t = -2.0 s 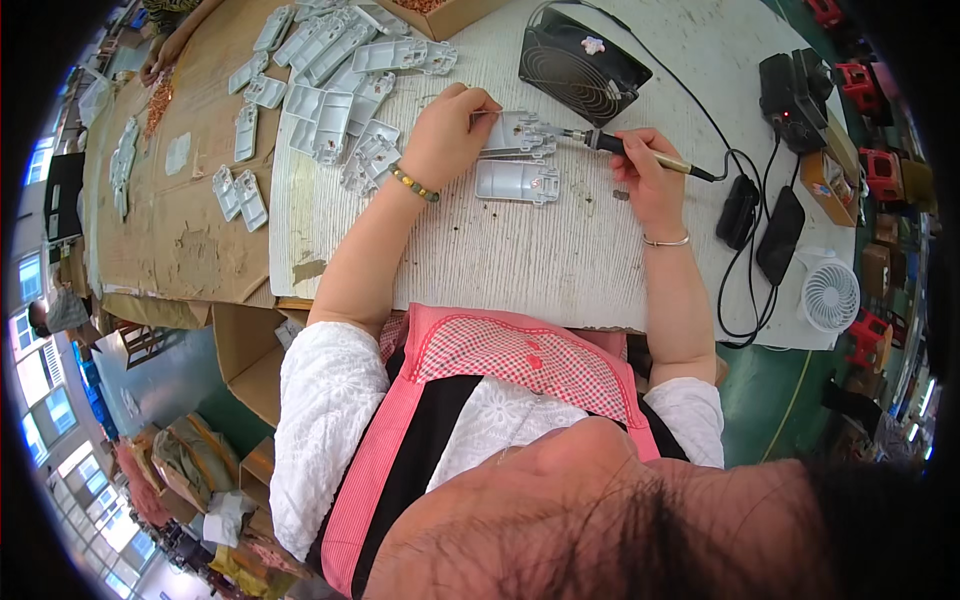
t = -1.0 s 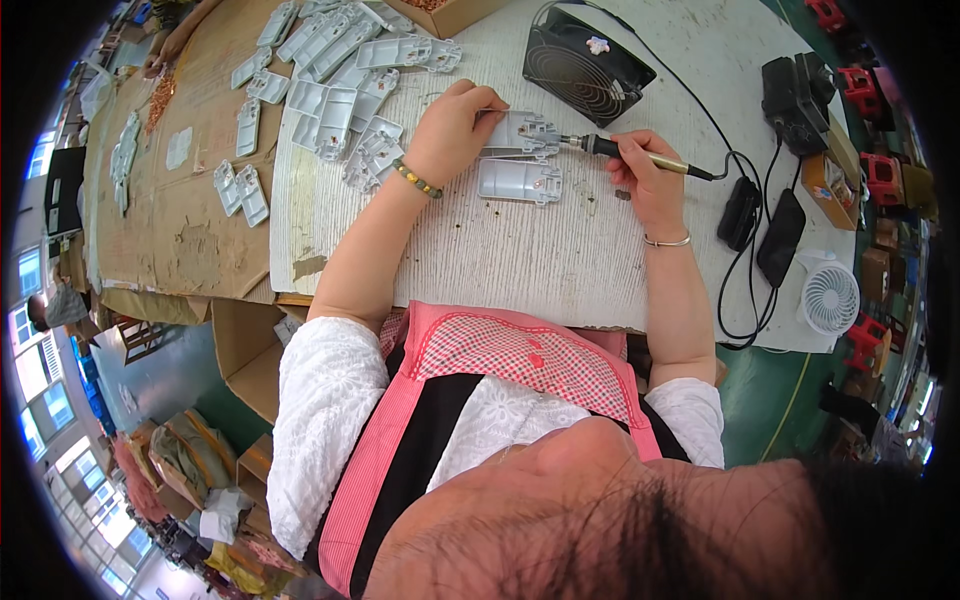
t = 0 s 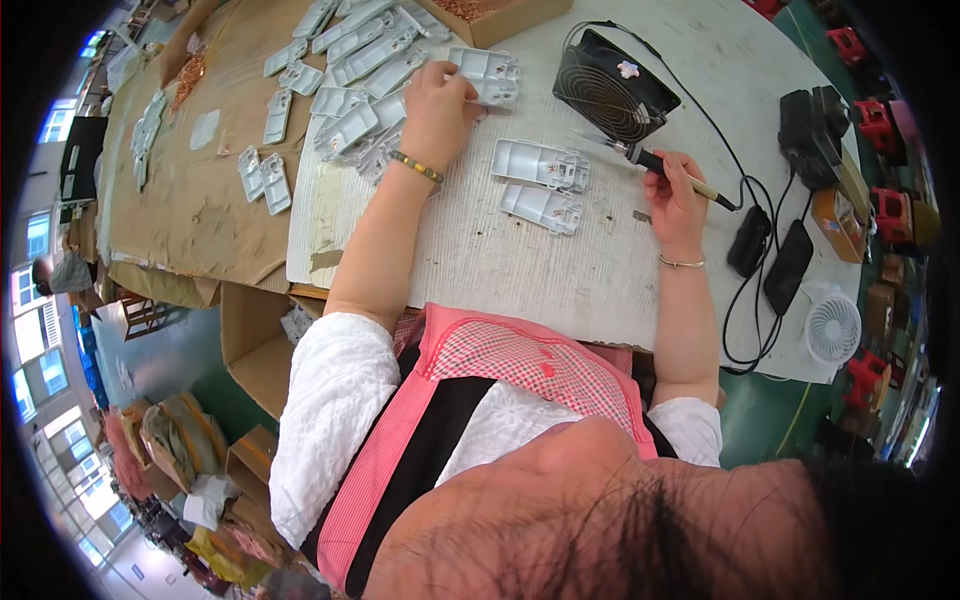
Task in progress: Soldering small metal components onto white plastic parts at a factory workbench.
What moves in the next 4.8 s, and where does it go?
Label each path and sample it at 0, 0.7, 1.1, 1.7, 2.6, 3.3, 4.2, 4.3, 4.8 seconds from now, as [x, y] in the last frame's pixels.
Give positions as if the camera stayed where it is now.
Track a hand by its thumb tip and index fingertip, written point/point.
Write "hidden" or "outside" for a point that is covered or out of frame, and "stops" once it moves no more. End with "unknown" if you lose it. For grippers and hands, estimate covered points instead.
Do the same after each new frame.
white plastic housing: [486, 93] [549, 136] [549, 137] [551, 137] [564, 211] stops
white plastic housing: [483, 64] [483, 64] [483, 64] [483, 64] [517, 101] [550, 132] [554, 138] [557, 147] [550, 171]
left hand: [469, 105]/[469, 93] [526, 149]/[531, 144] [527, 149]/[532, 144] [528, 150]/[533, 144] [499, 114]/[499, 105] [531, 146]/[531, 141] [532, 148]/[532, 146] [531, 161]/[536, 157] [396, 167]/[432, 137]
right hand: [673, 160]/[659, 157] [655, 158]/[646, 162] [652, 159]/[644, 161] [650, 161]/[640, 161] [670, 157]/[657, 154] [655, 157]/[647, 160] [655, 159]/[646, 160] [665, 158]/[653, 156] [672, 156]/[659, 153]

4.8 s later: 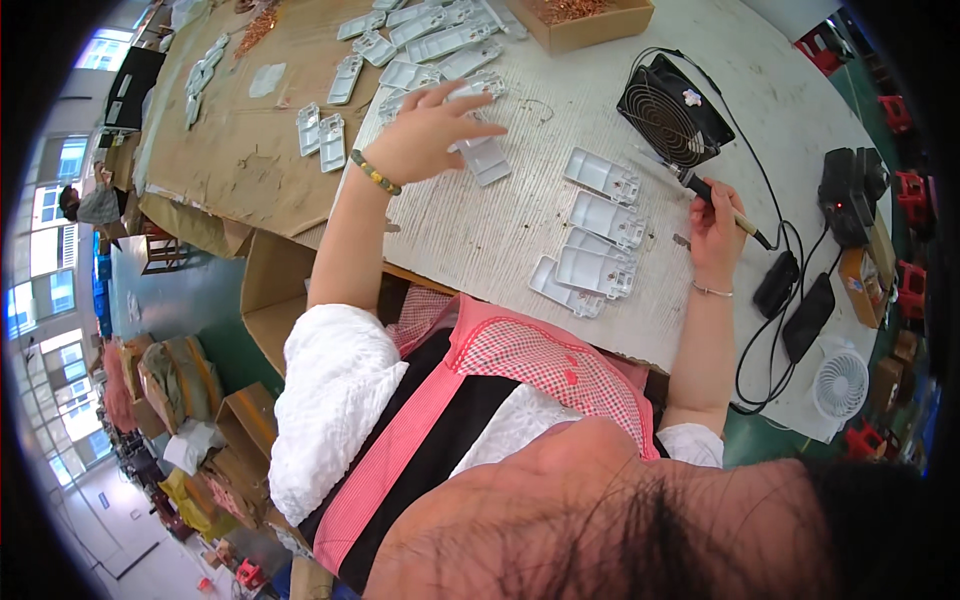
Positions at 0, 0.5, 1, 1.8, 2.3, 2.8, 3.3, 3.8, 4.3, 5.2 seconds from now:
white plastic housing: [480, 154] [553, 103] [593, 130] [600, 138] [601, 140] stops
white plastic housing: hidden hidden [510, 118] [510, 118] [510, 118] [510, 118] [510, 118] [537, 93] [534, 101] [536, 117]
left hand: [456, 149]/[497, 127] [556, 118]/[564, 87] [582, 115]/[585, 105] [590, 124]/[585, 115] [594, 125]/[588, 117] [581, 128]/[578, 116] [486, 105]/[480, 90] [500, 80]/[494, 73] [507, 100]/[502, 82] [517, 95]/[528, 74]
right hand: [719, 188]/[706, 184] [718, 188]/[707, 182] [713, 186]/[702, 184] [697, 184]/[688, 184] [695, 185]/[686, 185] [710, 186]/[696, 184] [710, 186]/[697, 186] unknown

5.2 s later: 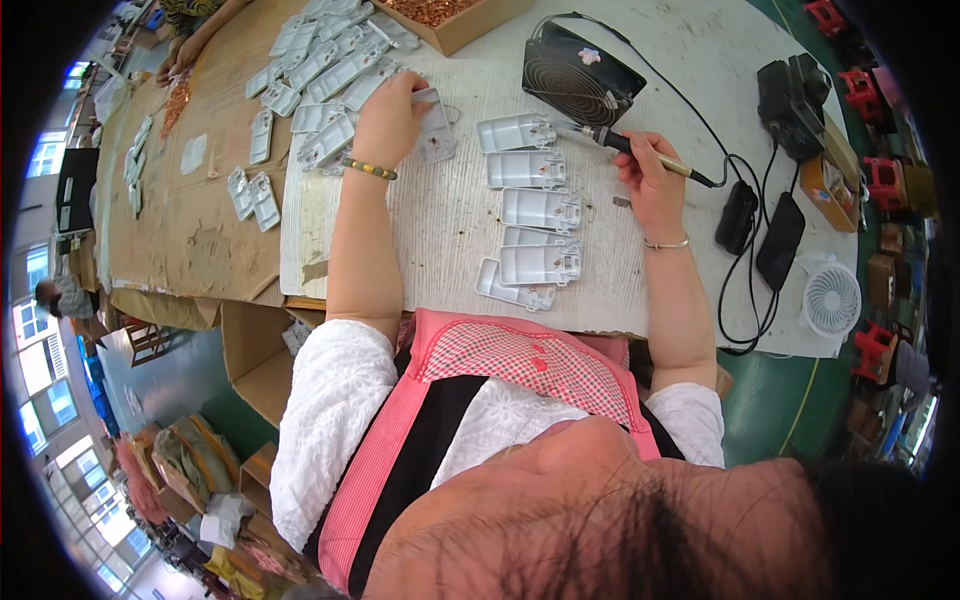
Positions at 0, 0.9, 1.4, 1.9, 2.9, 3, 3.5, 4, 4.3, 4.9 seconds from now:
white plastic housing: [432, 126] [518, 129] [518, 130] [520, 130] [513, 134] [513, 134] hidden hidden hidden hidden
white plastic housing: [376, 112] [376, 112] [376, 112] [376, 112] [424, 82] [472, 90] [523, 127] [525, 128] [526, 128] [526, 142]
left hand: [422, 106]/[427, 82] [494, 116]/[478, 111] [495, 116]/[478, 111] [497, 117]/[482, 109] [416, 107]/[410, 99] [456, 109]/[449, 100] [492, 143]/[491, 139] [493, 143]/[491, 140] [492, 143]/[490, 141] [493, 159]/[494, 155]

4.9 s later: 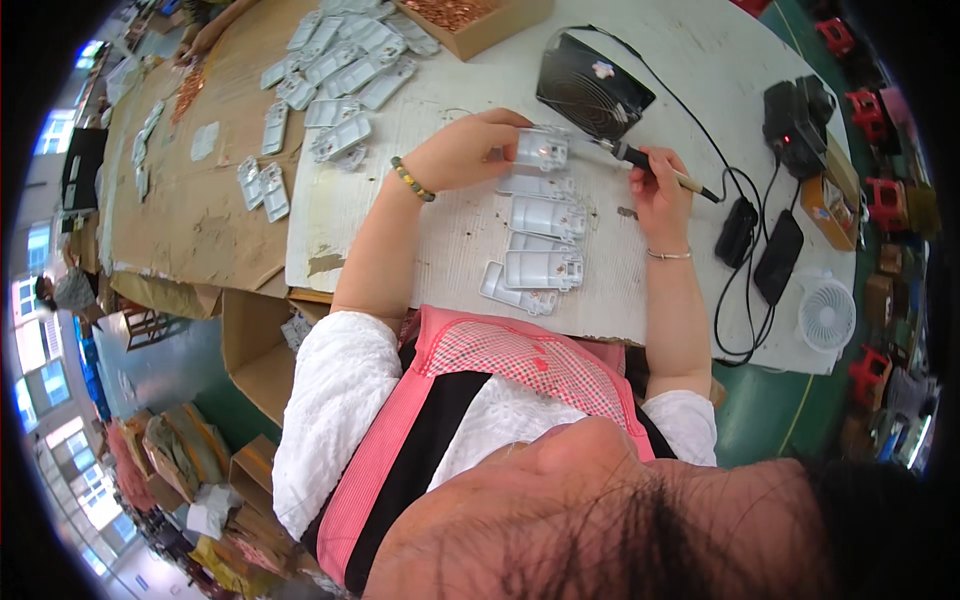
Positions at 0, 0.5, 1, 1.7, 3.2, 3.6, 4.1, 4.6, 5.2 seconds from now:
white plastic housing: [535, 148] [538, 198] stops
white plastic housing: hidden hidden hidden [467, 139] [534, 141] [533, 141] [532, 141] [532, 141] [529, 167]
left hand: [504, 164]/[505, 160] [469, 186]/[495, 145] [421, 117]/[411, 65] [460, 143]/[460, 117] [512, 159]/[516, 153] [507, 157]/[511, 156] [507, 157]/[510, 158] [506, 158]/[512, 158] [508, 166]/[509, 163]
right hand: [656, 156]/[643, 154] [662, 154]/[651, 155] [661, 155]/[650, 155] [662, 154]/[650, 153] [635, 157]/[629, 163] [634, 158]/[626, 163] [634, 158]/[626, 163] [631, 160]/[622, 164] [647, 156]/[635, 157]

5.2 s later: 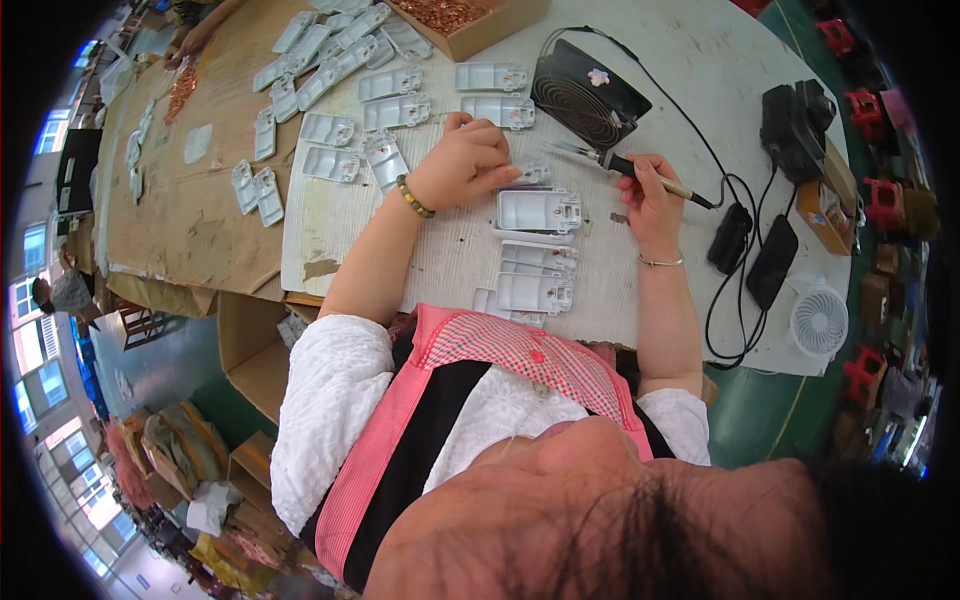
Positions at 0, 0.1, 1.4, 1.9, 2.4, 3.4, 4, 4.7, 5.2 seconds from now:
white plastic housing: [498, 112] [498, 112] [517, 152] [520, 153] [521, 155] [508, 165] hidden hidden hidden
white plastic housing: [490, 76] [490, 76] [490, 76] [490, 76] [490, 76] [503, 97] [532, 155] [523, 156] [519, 155]
left hand: [501, 171]/[502, 169] [495, 151]/[499, 144] [504, 173]/[493, 164] [504, 174]/[495, 163] [499, 176]/[491, 167] [457, 119]/[454, 105] [492, 169]/[489, 153] stops

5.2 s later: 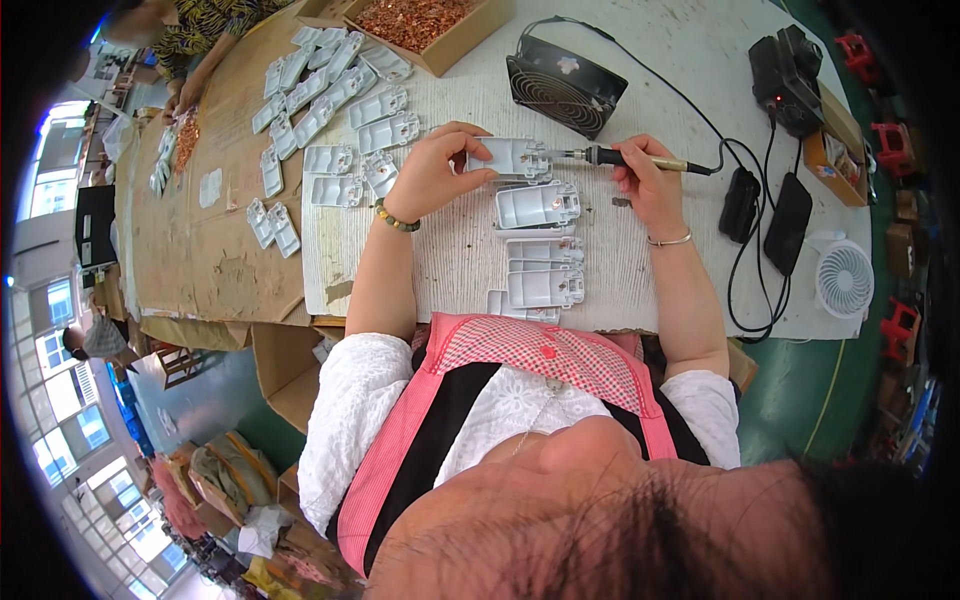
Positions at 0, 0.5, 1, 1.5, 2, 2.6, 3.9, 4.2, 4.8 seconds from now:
soldering iron: [631, 157] [630, 162] [642, 154] [642, 150] [661, 145] [663, 147] [648, 143] [642, 135] [640, 127]
white plastic housing: [537, 206] [537, 206] [537, 206] [537, 206] [537, 206] [547, 232] hidden hidden hidden
white plastic housing: [506, 156] [507, 159] [509, 162] [514, 161] [514, 161] [500, 184] hidden hidden hidden
right hand: [628, 148]/[617, 151] [623, 150]/[613, 155] [639, 143]/[629, 146] [648, 137]/[636, 140] [671, 137]/[660, 138] [668, 136]/[659, 135] [649, 132]/[637, 131] [656, 132]/[644, 127] [659, 123]/[643, 123]

